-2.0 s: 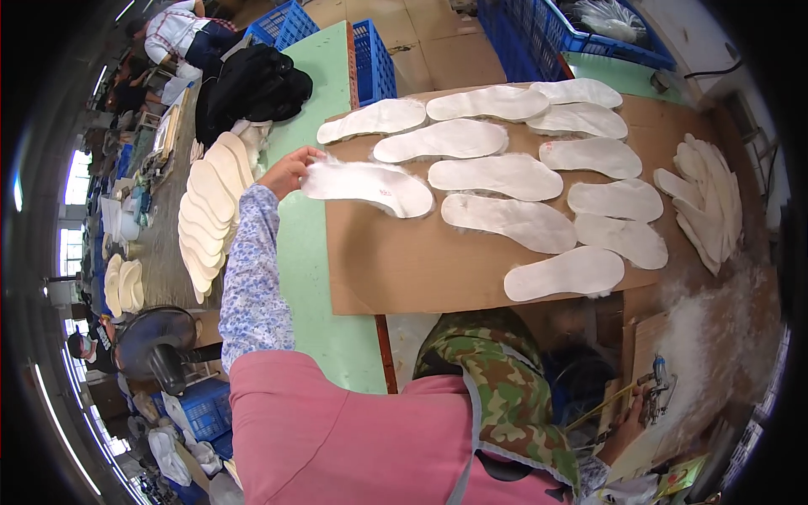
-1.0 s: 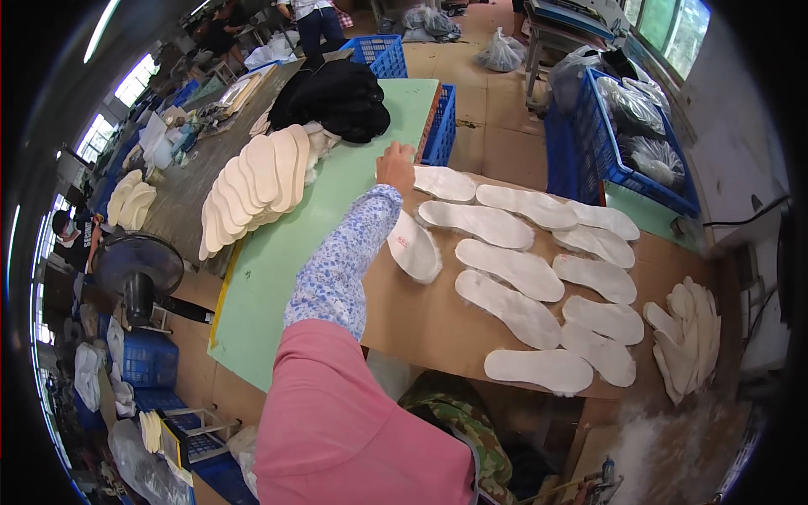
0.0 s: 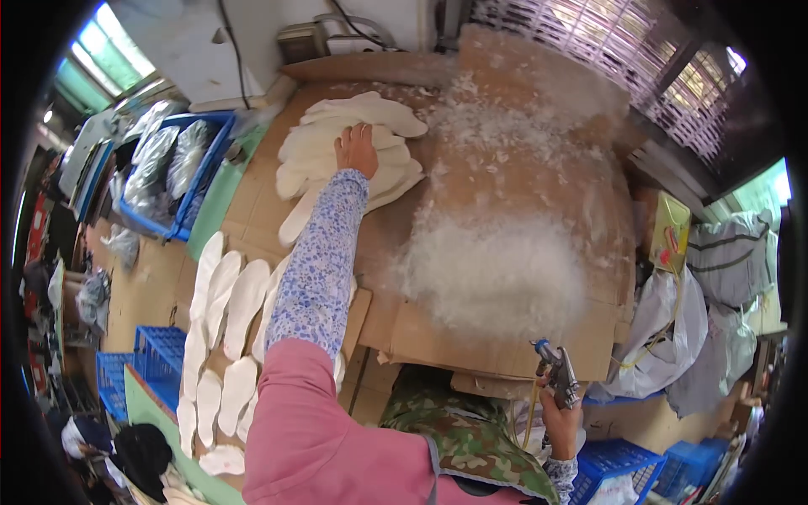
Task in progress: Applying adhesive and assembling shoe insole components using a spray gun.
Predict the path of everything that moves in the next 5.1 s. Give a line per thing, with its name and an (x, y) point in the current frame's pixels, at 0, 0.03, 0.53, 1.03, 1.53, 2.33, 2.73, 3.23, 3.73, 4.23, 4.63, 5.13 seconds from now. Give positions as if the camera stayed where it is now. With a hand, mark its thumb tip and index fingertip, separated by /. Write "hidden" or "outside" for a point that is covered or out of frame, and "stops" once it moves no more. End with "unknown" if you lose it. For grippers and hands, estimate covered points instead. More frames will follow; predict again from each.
metal spray gun with blue nozzle: (558, 370) (556, 370) (559, 384) (583, 395) (575, 390) (587, 348) (581, 323) (574, 320) (540, 324) (491, 341) (511, 334) (564, 319)
white fabric insole: hidden hidden (365, 117) (505, 272) (499, 282) (495, 288) stops
left hand: (368, 149)/(368, 130) (371, 147)/(370, 128) (342, 114)/(342, 98) (506, 250)/(502, 249) (473, 283)/(466, 259) (515, 313)/(536, 291) (487, 330)/(503, 300) (453, 336)/(462, 306) (438, 347)/(447, 319) (436, 349)/(447, 322) (433, 349)/(448, 321) (437, 336)/(446, 318)
right hand: (546, 393)/(547, 380) (544, 393)/(546, 379) (545, 404)/(551, 390) (568, 411)/(573, 397) (561, 407)/(566, 396) (571, 370)/(572, 358) (570, 345)/(572, 333) (564, 341)/(567, 332) (533, 348)/(535, 338) (491, 363)/(495, 352) (507, 358)/(512, 348) (552, 342)/(557, 332)

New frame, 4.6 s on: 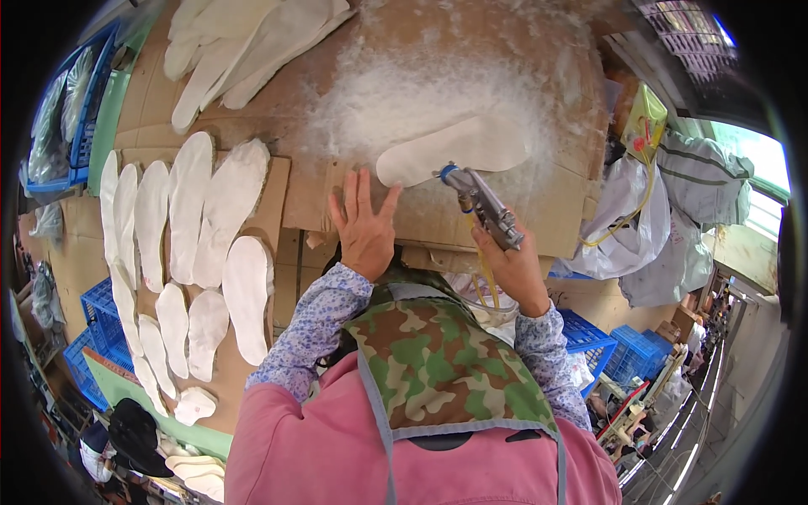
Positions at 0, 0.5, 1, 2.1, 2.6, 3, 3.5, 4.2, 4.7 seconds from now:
metal spray gun with blue nozzle: (481, 202) (541, 189) (536, 189) (571, 192) (611, 220) (563, 218) (471, 255) (475, 276) (509, 258)
white fabric insole: (452, 148) (452, 148) (452, 148) (460, 140) (527, 119) (236, 435) (223, 481) (244, 397) (244, 416)
left hand: (380, 222)/(396, 186) (384, 206)/(393, 183) (372, 185)/(362, 160) (388, 159)/(384, 137) (494, 155)/(508, 81) (219, 493)/(181, 452) outside/(202, 495) (216, 431)/(204, 420) (172, 414)/(174, 415)
right hand: (477, 232)/(482, 220) (528, 215)/(532, 203) (526, 214)/(528, 204) (553, 212)/(553, 203) (594, 238)/(593, 222) (555, 245)/(551, 223) (465, 287)/(460, 256) (466, 307)/(464, 274) (497, 289)/(497, 267)

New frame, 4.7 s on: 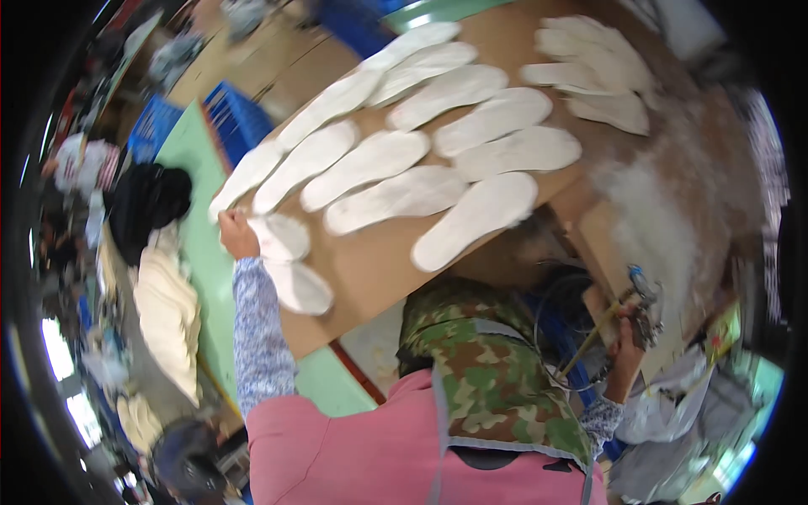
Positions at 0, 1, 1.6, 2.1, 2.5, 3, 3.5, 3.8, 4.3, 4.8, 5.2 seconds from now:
metal spray gun with blue nozzle: (644, 303) (646, 337) (637, 355) (661, 314) (666, 305) (661, 297) (642, 274) (624, 258) (630, 268) (656, 290) (666, 326)
white fabric insole: (610, 110) (615, 114) (626, 235) stops
left hand: (239, 211)/(238, 215) (623, 104)/(625, 101) (608, 209)/(614, 198) (622, 267)/(642, 265) (621, 268)/(641, 265) (604, 248)/(622, 245) (579, 225)/(597, 217) (573, 222)/(590, 213) (573, 221)/(590, 209) (582, 222)/(600, 214) (616, 248)/(629, 248)
right hand: (627, 320)/(630, 309) (631, 342)/(637, 334) (624, 359)/(628, 352) (649, 322)/(651, 318) (654, 310)/(658, 309) (650, 304)/(653, 304) (635, 284)/(637, 284) (619, 273)/(624, 270) (620, 280)/(626, 277) (644, 295)/(647, 294) (654, 324)/(653, 322)

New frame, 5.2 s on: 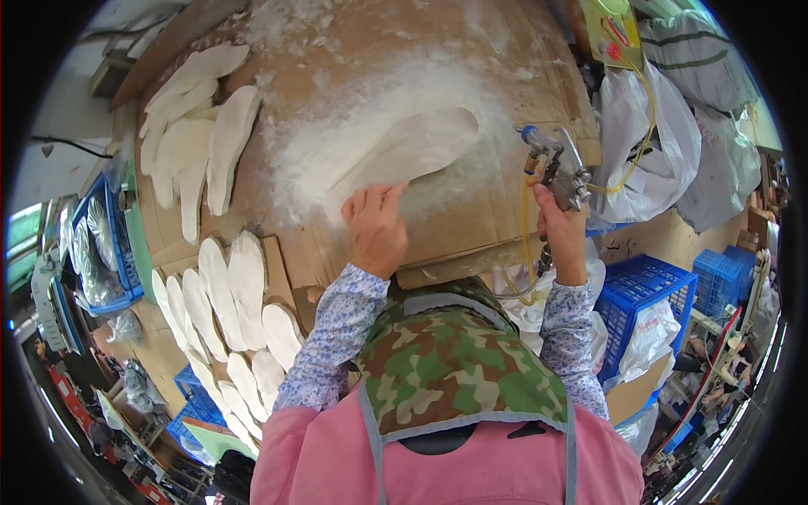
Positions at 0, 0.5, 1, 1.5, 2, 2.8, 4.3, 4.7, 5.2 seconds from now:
metal spray gun with blue nozzle: (557, 164) (576, 178) (579, 177) (571, 167) (569, 161) (581, 179) (438, 269) (452, 280) (453, 273)
white fabric insole: (407, 151) (407, 151) (407, 151) (407, 151) (407, 151) (394, 155) (334, 466) (321, 404) (327, 399)
left hand: (392, 212)/(403, 187) (444, 146)/(441, 138) (406, 115)/(416, 117) (355, 241)/(362, 232) (370, 262)/(375, 260) (328, 207)/(314, 196) (319, 501)/(303, 484) (292, 440)/(284, 428) (279, 432)/(272, 418)
right hand: (537, 188)/(537, 180) (563, 192)/(558, 183) (568, 193)/(561, 182) (563, 189)/(556, 173) (561, 184)/(553, 169) (570, 202)/(566, 185) (446, 288)/(437, 273) (458, 298)/(451, 281) (460, 294)/(453, 277)

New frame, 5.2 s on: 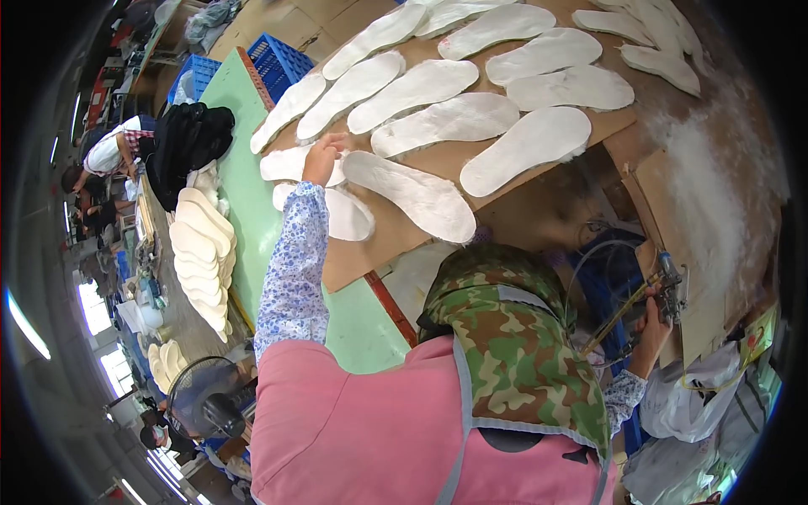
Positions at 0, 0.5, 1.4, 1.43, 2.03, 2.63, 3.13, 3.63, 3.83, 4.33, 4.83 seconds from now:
metal spray gun with blue nozzle: (667, 285) (690, 294) (709, 318) (708, 321) (699, 340) (704, 334) (710, 325) (712, 284) (725, 322) (712, 324) (717, 322)
creased white fabric insole: (660, 67) (660, 67) (696, 88) (707, 94) (707, 230) stops
left hand: (332, 154)/(347, 138) (445, 83)/(455, 71) (698, 69)/(686, 63) (711, 75)/(699, 69) (690, 185)/(704, 182) (686, 274)/(709, 276) (686, 237)/(699, 236) (663, 175)/(667, 166) (659, 172)/(664, 166) (660, 173)/(664, 169) (654, 171)/(660, 172)
right hand: (652, 298)/(657, 286) (676, 305)/(679, 296) (694, 321)/(697, 315) (692, 324)/(695, 318) (683, 342)/(685, 337) (688, 337)/(691, 330) (696, 330)/(700, 322) (703, 299)/(702, 289) (719, 320)/(715, 317) (696, 331)/(699, 341) (680, 190)/(684, 194)

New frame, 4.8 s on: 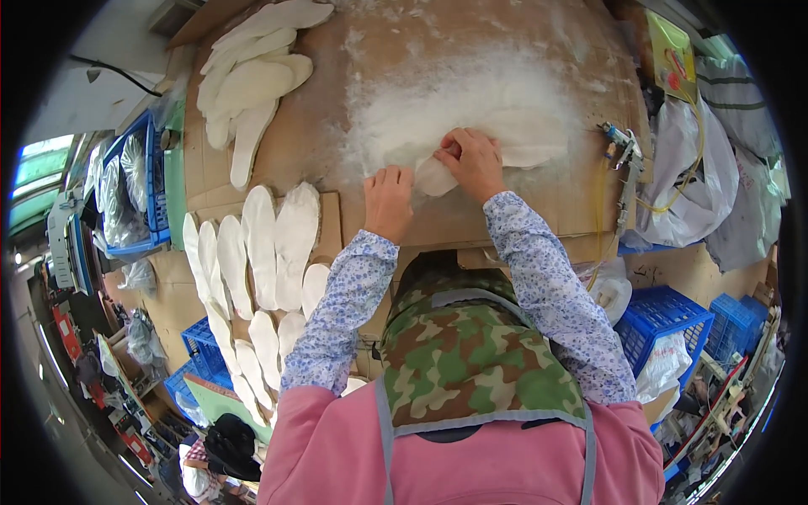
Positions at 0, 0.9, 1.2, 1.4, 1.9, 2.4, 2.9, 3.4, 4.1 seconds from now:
metal spray gun with blue nozzle: (624, 146) (624, 146) (624, 146) (624, 146) (624, 146) (624, 146) (624, 146) (624, 146) (673, 165)
left hand: (402, 189)/(407, 182) (377, 127)/(384, 120) (373, 152)/(379, 135) (380, 170)/(386, 148) (382, 144)/(387, 113) (402, 174)/(402, 168) (451, 148)/(460, 127) (481, 177)/(467, 132) (472, 191)/(488, 159)
right hand: (439, 154)/(447, 149) (436, 178)/(438, 171) (439, 134)/(438, 134) (428, 169)/(434, 169) (398, 101)/(399, 91) (547, 18)/(547, 10) (610, 138)/(604, 137) (536, 152)/(549, 120) (655, 208)/(654, 190)

